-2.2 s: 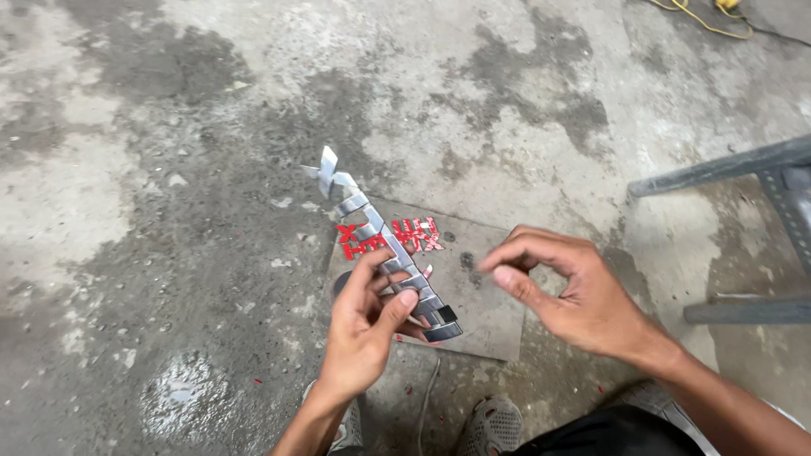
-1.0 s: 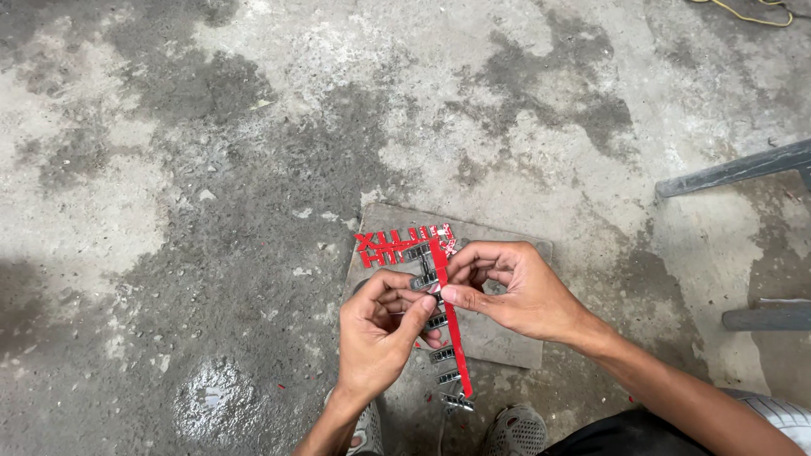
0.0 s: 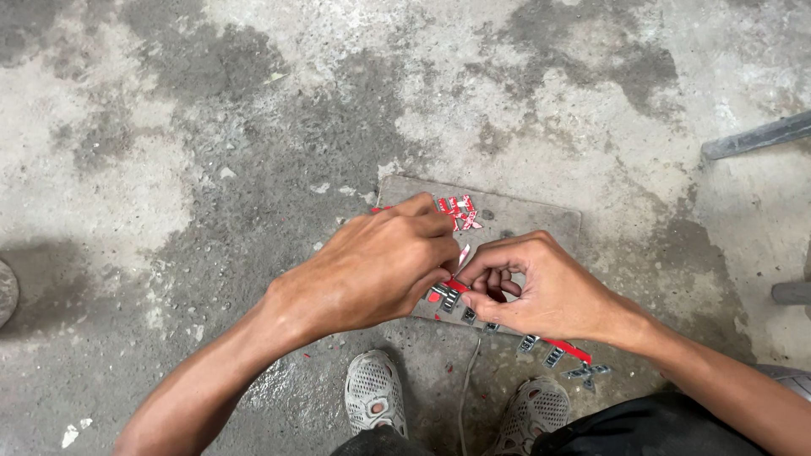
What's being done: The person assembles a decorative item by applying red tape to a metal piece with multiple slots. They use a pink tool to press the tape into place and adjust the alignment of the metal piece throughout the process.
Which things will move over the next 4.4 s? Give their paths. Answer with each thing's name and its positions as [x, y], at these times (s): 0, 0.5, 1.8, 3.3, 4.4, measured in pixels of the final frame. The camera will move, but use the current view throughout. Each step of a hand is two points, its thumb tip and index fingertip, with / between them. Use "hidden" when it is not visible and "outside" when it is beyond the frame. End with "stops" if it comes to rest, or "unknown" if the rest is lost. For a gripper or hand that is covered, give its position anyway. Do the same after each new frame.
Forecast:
chrome HILUX emblem with red tape strip: [507, 328] [519, 333] [464, 290] [467, 293] [465, 299]
left hand: [438, 277]/[435, 271] [464, 273]/[472, 265] [438, 255]/[440, 244] [448, 255]/[443, 249] [451, 256]/[440, 259]
right hand: [469, 303]/[464, 295] [469, 309]/[465, 300] [478, 271]/[480, 259] [480, 273]/[484, 264] [478, 280]/[482, 269]

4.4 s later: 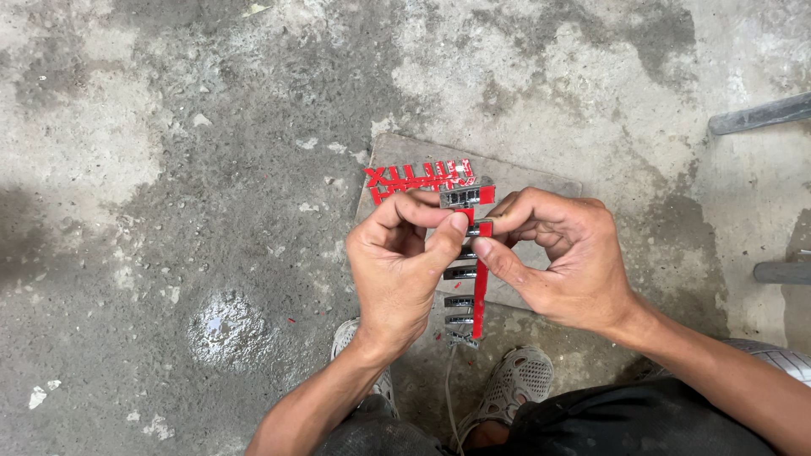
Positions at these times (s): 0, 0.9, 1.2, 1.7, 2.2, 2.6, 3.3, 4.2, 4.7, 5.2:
chrome HILUX emblem with red tape strip: [470, 270] [474, 272] [474, 276] [476, 277] [474, 274] [475, 275] [468, 290] [446, 253] [453, 255] [462, 256]
left hand: [458, 222]/[445, 225] [460, 225]/[454, 213] [458, 225]/[453, 214] [448, 221]/[448, 209] [456, 227]/[454, 215] [455, 232]/[452, 215] [441, 223]/[433, 223] [446, 259]/[450, 268] [454, 252]/[463, 284] [448, 255]/[446, 236]
right hand: [484, 250]/[490, 237] [483, 249]/[488, 238] [479, 252]/[483, 242] [479, 253]/[486, 246] [477, 255]/[484, 248] [479, 257]/[485, 247] [490, 221]/[470, 245] [470, 224]/[492, 213] [470, 235]/[461, 235] [480, 238]/[476, 230]

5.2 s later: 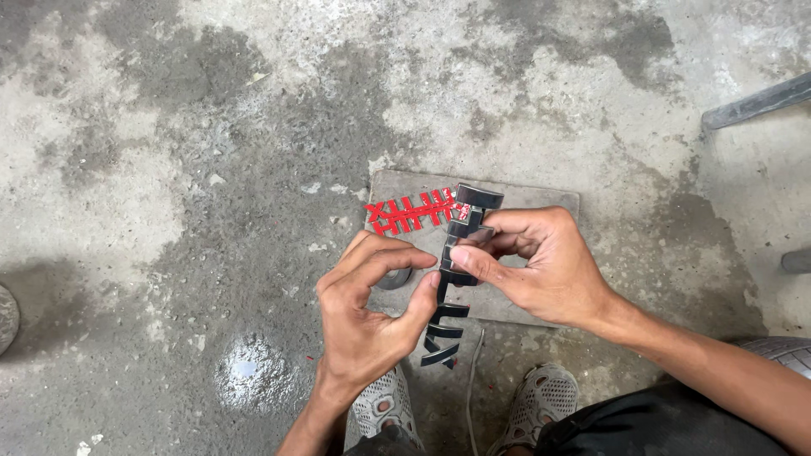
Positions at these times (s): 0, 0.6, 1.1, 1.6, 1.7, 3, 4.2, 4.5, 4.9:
chrome HILUX emblem with red tape strip: [450, 279] [460, 289] [462, 290] [463, 293] [462, 293] [518, 251] [516, 290] stops
pink craft knife: [442, 272] [442, 272] [442, 272] [442, 272] [442, 272] [442, 272] [476, 300] stops
left hand: [430, 279]/[425, 262] [418, 270]/[413, 265] [424, 288]/[421, 275] [437, 290]/[431, 282] [438, 289]/[433, 281] [417, 264]/[416, 256] [451, 346]/[462, 318] [448, 352]/[467, 316] [446, 359]/[465, 319]
right hand: [463, 260]/[461, 252] [464, 274]/[458, 260] [468, 273]/[461, 258] [465, 279]/[455, 257] [465, 277]/[455, 255] [502, 265]/[499, 250] [482, 322]/[489, 319] stops

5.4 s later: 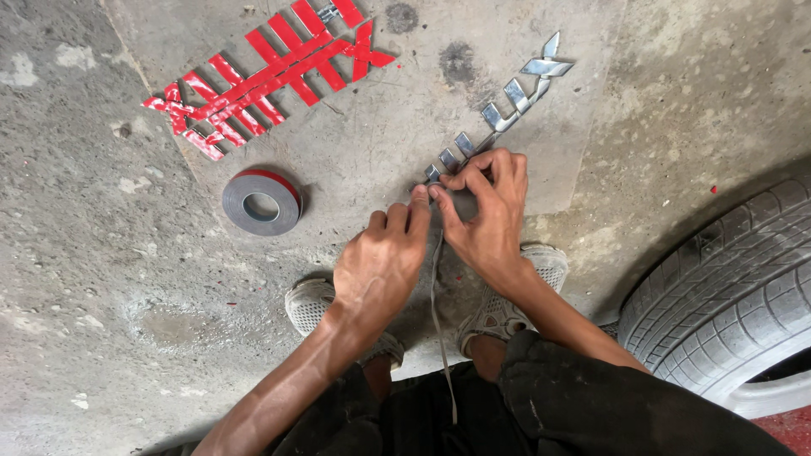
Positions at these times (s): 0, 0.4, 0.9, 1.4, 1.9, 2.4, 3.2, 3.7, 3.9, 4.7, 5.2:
chrome HILUX emblem with red tape strip: [492, 123] [488, 125] [488, 120] [478, 119] [450, 108] [449, 109] [447, 108] [448, 92] [448, 81] [458, 109] [352, 90]
pink craft knife: [416, 196] [410, 197] [403, 199] [395, 201] [372, 162] [371, 166] [390, 158] [402, 140] [395, 131] [363, 221] [365, 314]
left hand: [403, 236]/[415, 190] [393, 248]/[408, 196] [395, 223]/[404, 191] [370, 203]/[381, 193] [393, 198]/[403, 188] [394, 201]/[398, 194] [408, 185]/[399, 190] [414, 171]/[437, 147] [411, 159]/[449, 136] [396, 203]/[412, 191] [450, 261]/[447, 274]
right hand: [432, 191]/[450, 187] [429, 190]/[447, 187] [428, 189]/[446, 183] [424, 194]/[439, 182] [427, 197]/[435, 178] [426, 197]/[434, 180] [432, 198]/[434, 179] [436, 181]/[437, 163] [432, 172]/[436, 153] [476, 214]/[469, 132] [510, 270]/[493, 227]

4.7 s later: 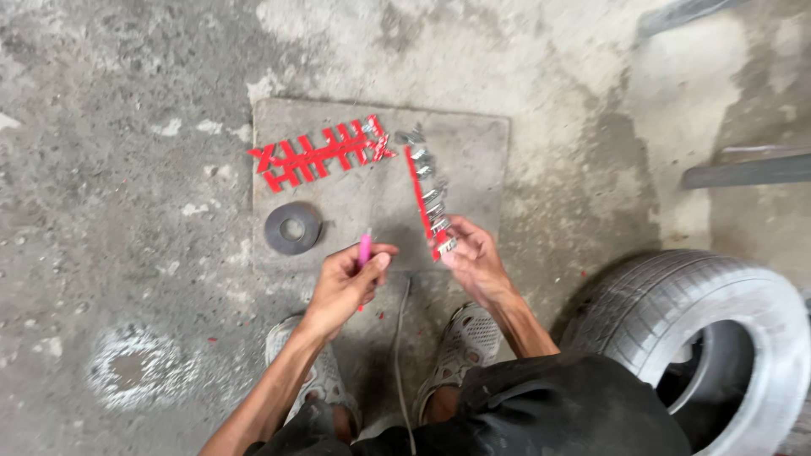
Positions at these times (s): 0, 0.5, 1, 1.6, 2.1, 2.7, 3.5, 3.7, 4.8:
chrome HILUX emblem with red tape strip: [427, 198] [395, 156] [423, 149] [443, 184] [414, 166] [445, 186] [450, 199] [527, 205] [506, 133]
pink craft knife: [365, 257] [393, 246] [406, 261] [396, 264] [384, 272] [387, 258] [367, 307] [373, 355] [360, 341]
left hand: [382, 260]/[391, 257] [428, 246]/[424, 260] [427, 260]/[419, 263] [428, 274]/[424, 281] [422, 274]/[408, 289] [403, 279]/[400, 278] [384, 325]/[384, 318] [398, 352]/[386, 344] [409, 323]/[376, 329]
right hand: [436, 253]/[431, 216] [458, 255]/[449, 228] [448, 251]/[456, 242] [448, 258]/[443, 243] [461, 279]/[468, 263] [674, 351]/[726, 356] unknown

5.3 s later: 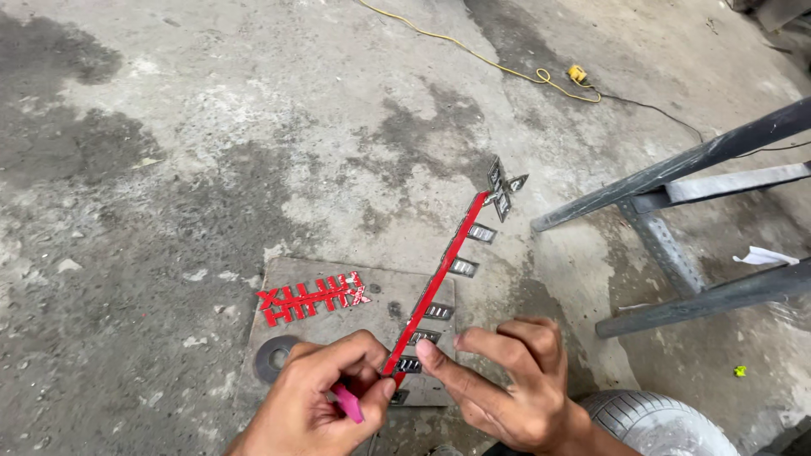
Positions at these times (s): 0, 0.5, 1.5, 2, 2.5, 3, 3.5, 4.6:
chrome HILUX emblem with red tape strip: [441, 279] [460, 289] [460, 278] [419, 260] [437, 269] [437, 315] [466, 328] [442, 342]
pink craft knife: [348, 403] [379, 419] [383, 414] [355, 406] [373, 404] [371, 385] [320, 327] [352, 348]
left hand: [389, 389]/[377, 385] [406, 391]/[396, 384] [405, 388]/[396, 382] [390, 373]/[374, 367] [393, 384]/[384, 378] [374, 386]/[376, 371] [326, 337]/[320, 322] [298, 374]/[296, 349]
right hand: [441, 365]/[424, 347] [435, 343]/[448, 335] [443, 351]/[447, 341] [455, 340]/[461, 312] [455, 329]/[461, 334] [477, 325]/[468, 297] [458, 308]/[452, 302] [432, 315]/[428, 312]

